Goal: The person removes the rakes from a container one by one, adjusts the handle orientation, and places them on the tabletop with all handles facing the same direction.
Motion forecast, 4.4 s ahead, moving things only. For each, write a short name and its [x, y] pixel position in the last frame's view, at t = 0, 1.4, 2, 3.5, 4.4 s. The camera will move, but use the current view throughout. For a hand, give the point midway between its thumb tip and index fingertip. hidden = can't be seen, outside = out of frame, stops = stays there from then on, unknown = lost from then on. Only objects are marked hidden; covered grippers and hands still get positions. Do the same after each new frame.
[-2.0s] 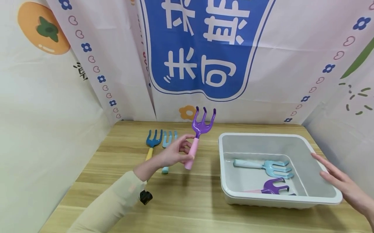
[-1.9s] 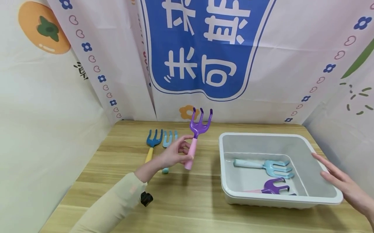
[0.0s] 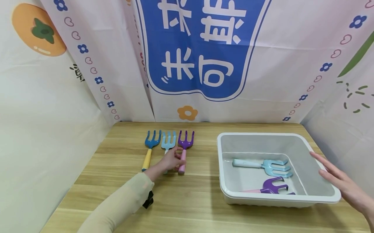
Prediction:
left hand: [180, 156] [185, 146] [208, 140] [249, 150] [248, 166]

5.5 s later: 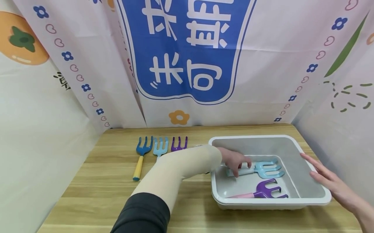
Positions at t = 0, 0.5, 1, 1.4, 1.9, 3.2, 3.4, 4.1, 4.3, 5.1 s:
light blue rake: [254, 170] [254, 170] [252, 172] [250, 172] [251, 170] [247, 141] [241, 139] [212, 133] [201, 132] [191, 142]
left hand: [239, 172] [236, 172] [233, 172] [231, 171] [232, 169] [228, 147] [223, 147] [203, 143] [194, 143] [188, 152]

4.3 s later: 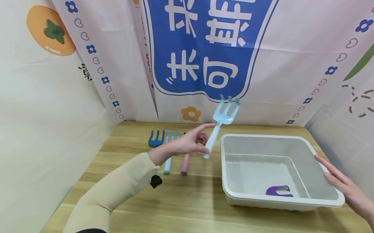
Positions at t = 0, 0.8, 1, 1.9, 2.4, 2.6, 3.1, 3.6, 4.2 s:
light blue rake: [219, 126] [206, 135] [207, 138] [207, 150] [207, 151] [208, 152] [215, 149] stops
left hand: [208, 138] [200, 147] [200, 151] [201, 159] [200, 159] [200, 160] [201, 147] [224, 141] [253, 154]

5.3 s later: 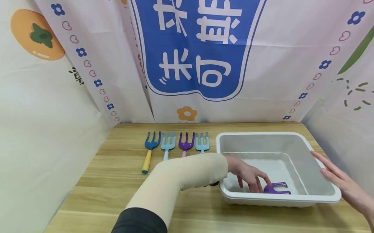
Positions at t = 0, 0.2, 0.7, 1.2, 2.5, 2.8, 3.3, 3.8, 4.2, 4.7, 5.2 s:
purple rake with pink handle: [264, 192] [264, 192] [263, 191] [257, 181] [254, 175] [254, 174] [255, 165] [262, 153] [261, 140] [241, 137] [210, 140]
left hand: [258, 189] [258, 189] [259, 188] [256, 177] [239, 174] [239, 175] [238, 166] [246, 157] [246, 146] [229, 145] [201, 150]

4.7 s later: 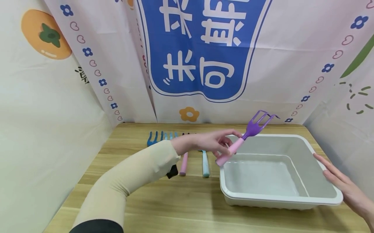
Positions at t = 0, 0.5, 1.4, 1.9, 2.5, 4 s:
purple rake with pink handle: [244, 138] [213, 140] [172, 157] [166, 159] [160, 160] [154, 163]
left hand: [231, 146] [203, 150] [167, 166] [163, 166] [156, 165] [149, 166]

